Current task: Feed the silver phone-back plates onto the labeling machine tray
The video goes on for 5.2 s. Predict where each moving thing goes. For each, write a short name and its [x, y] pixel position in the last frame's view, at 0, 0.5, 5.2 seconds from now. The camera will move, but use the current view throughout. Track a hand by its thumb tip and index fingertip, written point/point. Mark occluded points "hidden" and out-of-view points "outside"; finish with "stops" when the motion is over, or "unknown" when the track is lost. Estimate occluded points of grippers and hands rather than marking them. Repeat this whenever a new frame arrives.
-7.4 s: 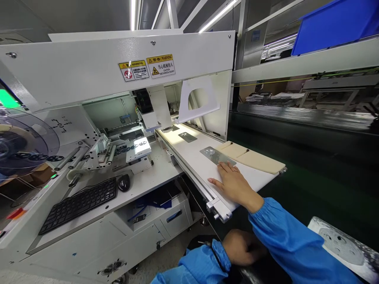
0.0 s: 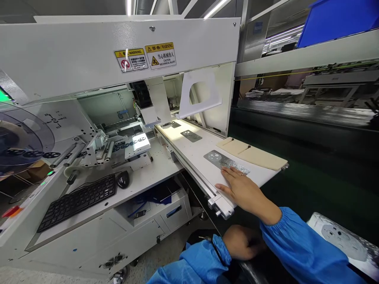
silver phone-back plate: [226, 163] [224, 157] [207, 144]
right hand: [215, 184]/[220, 170] [212, 174]/[218, 163] unknown

